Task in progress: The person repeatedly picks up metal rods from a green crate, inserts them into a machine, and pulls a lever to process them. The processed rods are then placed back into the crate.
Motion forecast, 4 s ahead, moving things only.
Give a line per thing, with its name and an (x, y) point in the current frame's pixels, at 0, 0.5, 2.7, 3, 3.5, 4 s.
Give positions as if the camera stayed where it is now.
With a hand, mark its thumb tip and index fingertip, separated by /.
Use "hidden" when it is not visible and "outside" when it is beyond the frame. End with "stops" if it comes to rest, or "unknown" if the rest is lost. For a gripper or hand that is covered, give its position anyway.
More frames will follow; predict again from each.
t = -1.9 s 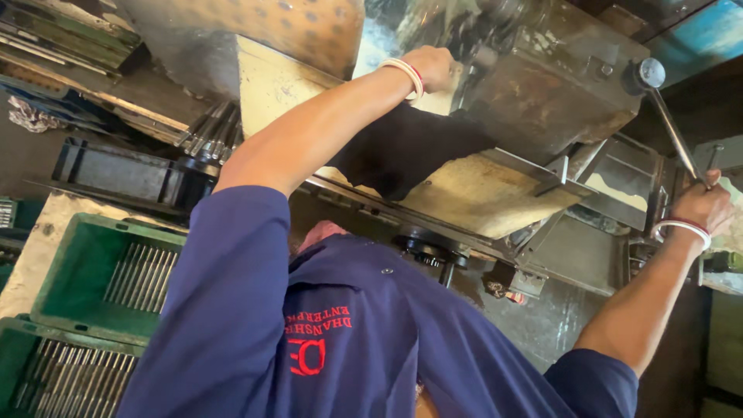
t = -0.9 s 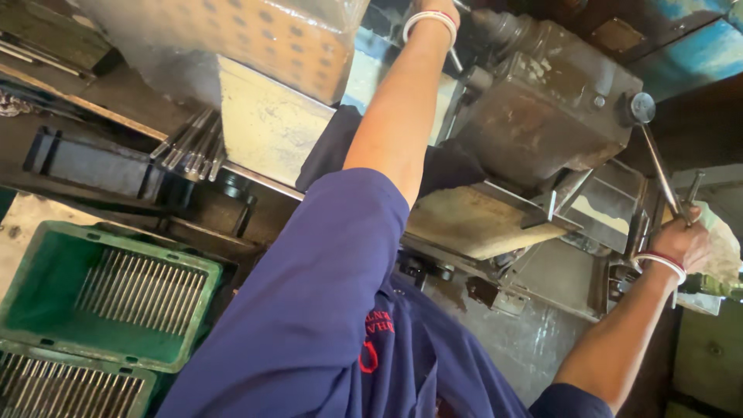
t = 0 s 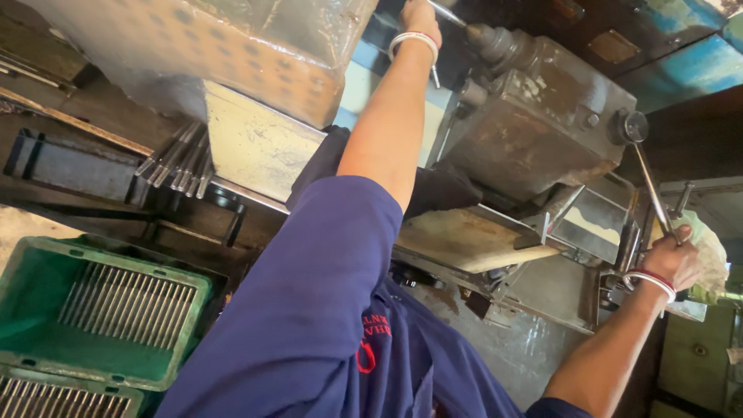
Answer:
steel machine lever: (650, 186) (645, 186) (591, 227) (591, 227) hidden hidden
metal rod: (435, 77) (458, 54) hidden hidden hidden hidden
metal rod: (446, 14) hidden hidden (270, 156) (155, 301) (94, 352)
small hex key: hidden hidden hidden hidden (215, 272) (153, 306)
left hand: outside outside/(421, 12) (474, 121)/(455, 104) (293, 171)/(275, 151) (162, 251)/(164, 271) (102, 320)/(103, 330)
right hand: (691, 227)/(661, 245) (693, 221)/(674, 241) (468, 297)/(486, 310) (458, 304)/(475, 306) (226, 271)/(228, 284) (160, 297)/(162, 312)

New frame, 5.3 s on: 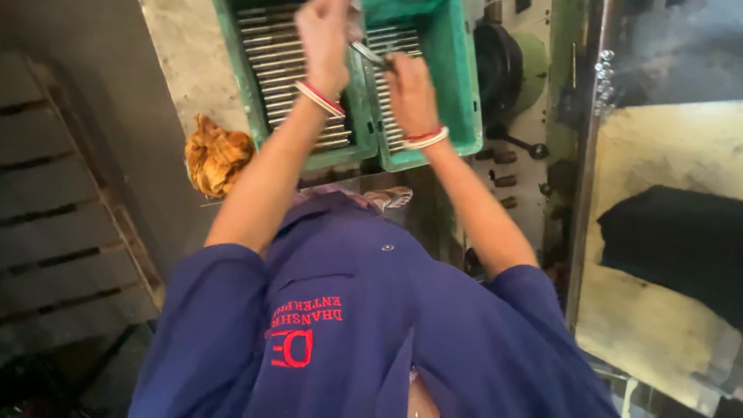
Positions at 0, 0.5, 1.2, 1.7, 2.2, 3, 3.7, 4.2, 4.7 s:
metal rod: (370, 55) (392, 45) hidden hidden hidden hidden hidden hidden hidden
metal rod: hidden hidden (271, 75) (437, 77) (507, 99) (453, 141) (463, 51) (389, 37) (369, 57)
left hand: outside/(356, 17) (249, 43)/(258, 49) (229, 85)/(242, 94) (423, 30)/(431, 42) (544, 105)/(527, 95) (536, 117)/(513, 130) outside outside outside
right hand: (391, 75)/(394, 59) (402, 53)/(394, 47) (292, 82)/(296, 78) (451, 101)/(461, 98) (524, 158)/(513, 162) (520, 152)/(518, 160) (549, 214)/(533, 237) (481, 280)/(465, 294) (473, 254)/(463, 270)

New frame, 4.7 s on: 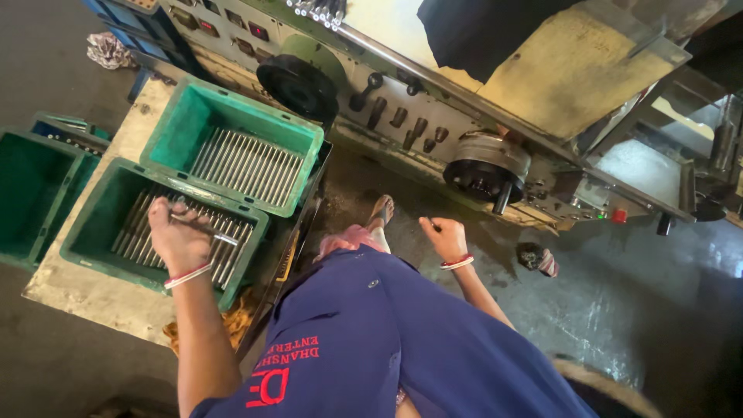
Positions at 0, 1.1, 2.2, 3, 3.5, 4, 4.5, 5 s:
metal rod: (207, 230) (219, 220) (208, 209) (444, 66) outside outside outside outside
left hand: (154, 206)/(161, 205) (172, 192)/(178, 191) (168, 175)/(169, 175) outside outside outside outside outside
right hand: (422, 219)/(435, 234) (416, 244)/(428, 247) (437, 245)/(443, 245) outside outside outside outside outside

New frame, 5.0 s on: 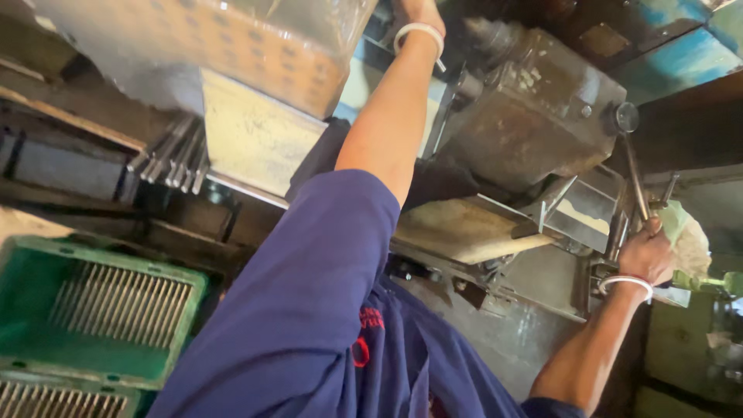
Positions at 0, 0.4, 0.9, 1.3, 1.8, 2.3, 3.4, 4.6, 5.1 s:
steel machine lever: (635, 176) (645, 180) (646, 183) (645, 176) (647, 192) (647, 192) hidden hidden hidden
metal rod: (406, 12) (453, 48) hidden hidden hidden hidden (151, 316) (121, 358) (169, 310)
metal rod: (439, 64) (445, 19) (445, 21) hidden hidden hidden hidden hidden hidden
small hex key: hidden hidden hidden hidden (661, 270) hidden (182, 289) (159, 291) hidden
left hand: outside outside (434, 14)/(424, 12) (439, 16)/(429, 17) unknown
right hand: (660, 222)/(655, 229) (678, 217)/(660, 231) (680, 218)/(665, 229) (672, 225)/(659, 243) (674, 266)/(694, 259) (511, 315)/(504, 291) (192, 287)/(199, 302) (163, 301)/(169, 306) (185, 301)/(177, 300)

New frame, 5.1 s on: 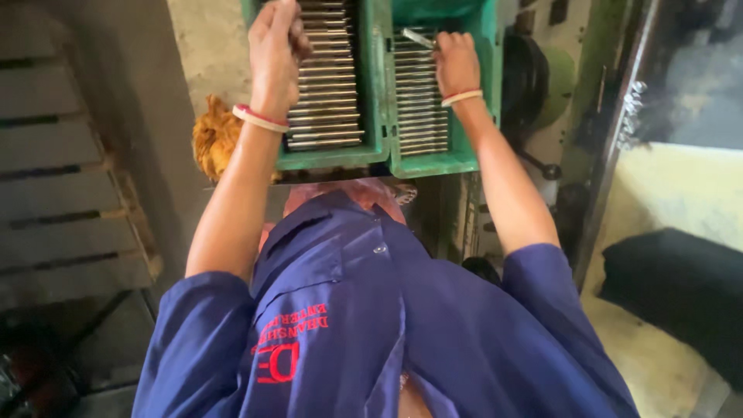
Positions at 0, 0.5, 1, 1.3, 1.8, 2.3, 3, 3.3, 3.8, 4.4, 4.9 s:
metal rod: hidden hidden (310, 49) (403, 77) (530, 106) (558, 120) (569, 130) (595, 132) (427, 51) (439, 87) (418, 77)
small hex key: hidden hidden hidden hidden hidden (565, 175) (558, 167) (581, 168) hidden hidden hidden
left hand: (285, 4)/(291, 18) (243, 60)/(248, 65) (270, 55)/(279, 66) (368, 21)/(378, 32) (555, 46)/(557, 60) (599, 135)/(559, 132) (610, 152)/(570, 153) (623, 156)/(592, 155) outside/(451, 3) (468, 25)/(473, 34) (442, 17)/(447, 25)
right hand: (437, 56)/(438, 47) (393, 38)/(394, 33) (338, 56)/(341, 52) (423, 93)/(430, 92) (524, 143)/(539, 147) (564, 186)/(563, 183) (550, 174)/(534, 198) (572, 178)/(549, 198) (491, 287)/(471, 300) (481, 269)/(464, 282) (473, 260)/(457, 275)

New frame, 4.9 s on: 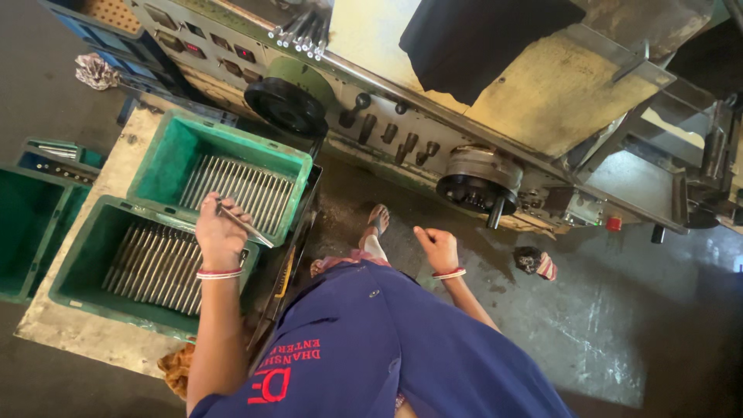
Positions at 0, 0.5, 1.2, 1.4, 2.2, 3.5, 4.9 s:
steel machine lever: hidden hidden hidden (726, 29) outside outside outside
metal rod: (244, 225) (249, 225) (250, 224) (250, 222) hidden outside hidden
left hand: (207, 199)/(214, 197) (218, 191)/(222, 191) (221, 192)/(221, 192) (221, 184)/(222, 186) outside outside outside
right hand: (417, 228)/(429, 245) (414, 235)/(426, 251) (405, 249)/(418, 255) (413, 256)/(420, 257) outside outside outside

